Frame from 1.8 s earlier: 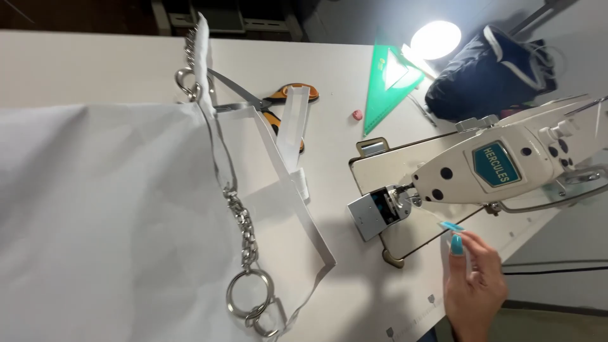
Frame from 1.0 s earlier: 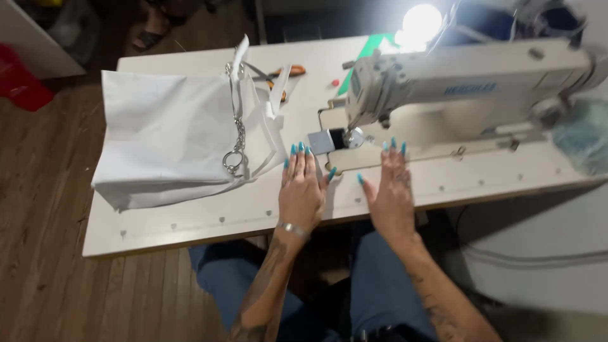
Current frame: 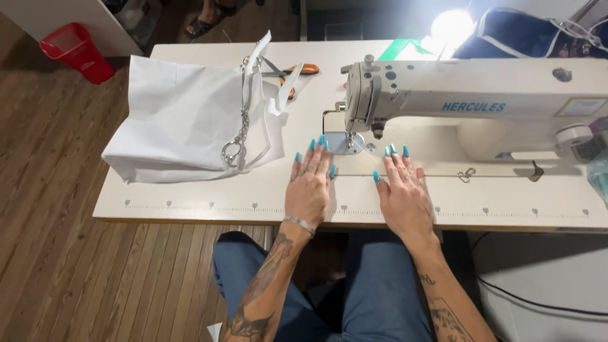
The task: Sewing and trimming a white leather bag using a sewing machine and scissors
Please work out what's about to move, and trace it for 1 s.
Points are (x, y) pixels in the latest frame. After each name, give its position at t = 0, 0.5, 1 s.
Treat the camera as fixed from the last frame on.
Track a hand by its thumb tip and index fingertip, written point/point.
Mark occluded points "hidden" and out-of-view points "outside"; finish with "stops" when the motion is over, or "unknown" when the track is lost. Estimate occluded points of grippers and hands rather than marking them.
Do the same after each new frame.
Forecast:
left hand: (329, 173)/(327, 152) (336, 170)/(338, 150) (322, 217)/(332, 206)
right hand: (376, 178)/(386, 157) (378, 182)/(387, 159) (353, 163)/(362, 168)

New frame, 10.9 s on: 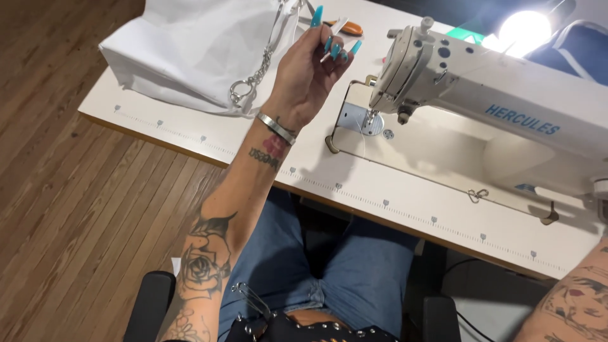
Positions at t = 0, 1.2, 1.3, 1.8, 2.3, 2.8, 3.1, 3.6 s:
white sewing thread: hidden (335, 107) (334, 109) (351, 154) (351, 153) (327, 140) (294, 163) (317, 120)
left hand: (323, 28)/(326, 43) (299, 36)/(303, 48) (294, 38)/(300, 51) (264, 108)/(250, 100) (334, 187)/(333, 210) (251, 143)/(260, 156) (212, 183)/(221, 196) (260, 123)/(273, 133)
right hand: (541, 269)/(555, 240) (375, 154)/(371, 135) (372, 159)/(363, 144) (357, 207)/(341, 197) (348, 257)/(323, 235) (396, 212)/(373, 207) (338, 223)/(325, 218) (297, 137)/(290, 128)

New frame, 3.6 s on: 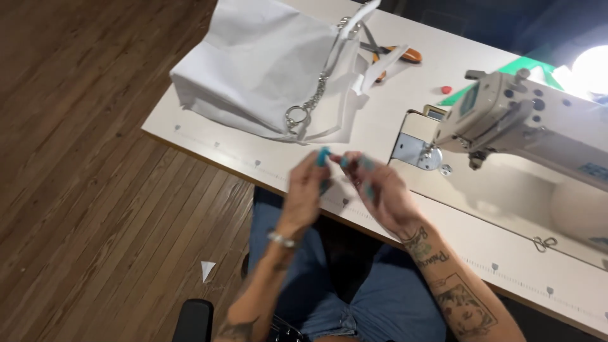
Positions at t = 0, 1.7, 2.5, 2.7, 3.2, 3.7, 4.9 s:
white leather bag with chain strap: (269, 71) (269, 71) (269, 71) (259, 52) (243, 64) (249, 125) (280, 179)
orange-handled scissors: (377, 50) (377, 50) (377, 50) (377, 50) (377, 50) (377, 50) (314, 9)
left hand: (323, 157)/(334, 166) (63, 334)/(63, 312) (265, 117)/(275, 88) (264, 97)/(296, 80) (316, 116)/(310, 109) (346, 129)/(348, 134) (309, 19)/(326, 11)
right hand: (359, 172)/(352, 162) (387, 281)/(398, 264) (348, 132)/(362, 126) (331, 172)/(339, 167) (291, 127)/(311, 126) (320, 169)/(319, 167) (347, 247)/(350, 233)

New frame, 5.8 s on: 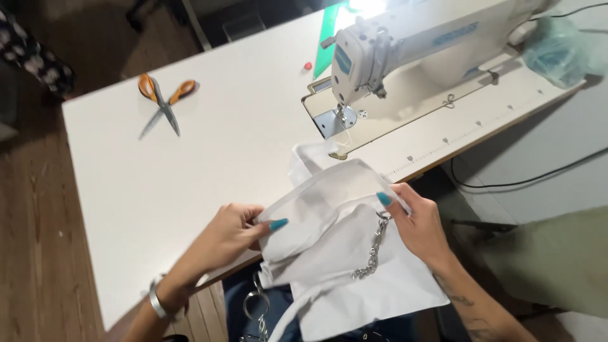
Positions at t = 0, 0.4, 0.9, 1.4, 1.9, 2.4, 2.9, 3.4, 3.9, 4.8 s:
white leather bag with chain strap: (347, 252) (342, 225) (373, 228) (397, 219) (407, 222) (407, 222) (407, 222) (407, 222) (407, 222) (352, 216)
white sewing thread: hidden hidden (282, 100) (292, 113) (296, 125) (308, 122) (306, 118) (332, 105) (299, 98) (299, 98)
left hand: (283, 225)/(275, 239) (340, 142)/(360, 131) (221, 132)/(213, 114) (369, 136)/(349, 112) (365, 150)/(354, 130) (368, 157)/(361, 137) (344, 145)/(336, 128) (320, 121)/(315, 104) (334, 141)/(312, 128) (346, 118)/(343, 117)
right hand: (385, 195)/(382, 192) (368, 179)/(367, 177) (390, 187)/(386, 185) (394, 160)/(395, 143) (372, 128)/(360, 116) (373, 128)/(361, 114) (373, 128)/(360, 117) (372, 131)/(359, 115) (373, 134)/(366, 123) (399, 148)/(395, 157)

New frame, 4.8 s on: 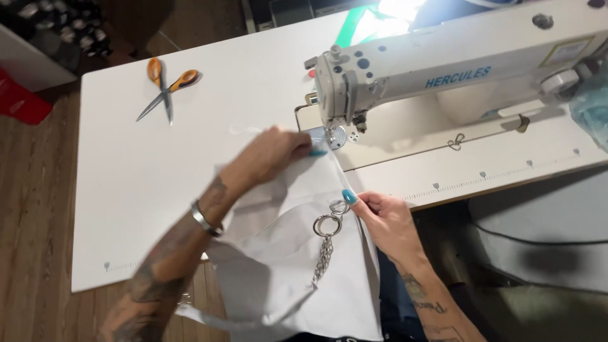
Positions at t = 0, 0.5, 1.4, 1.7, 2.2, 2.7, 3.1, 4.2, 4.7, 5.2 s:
white leather bag with chain strap: (295, 252) (300, 243) (279, 232) (275, 229) (273, 233) (243, 208) (244, 222) (262, 232) (266, 227) (267, 220)
left hand: (309, 152)/(310, 149) (318, 182)/(339, 162) (303, 166)/(322, 155) (294, 158)/(309, 151) (238, 193)/(234, 170) (255, 147)/(257, 143) (306, 188)/(305, 152) (307, 159)/(323, 146) (306, 157)/(319, 138) (306, 158)/(318, 143)
right hand: (352, 198)/(348, 205) (359, 195)/(374, 183) (332, 198)/(335, 183) (328, 198)/(334, 181) (325, 203)/(330, 183) (312, 200)/(322, 177) (322, 200)/(328, 176) (326, 187)/(332, 168) (326, 185)/(334, 168) (329, 178)/(335, 161)

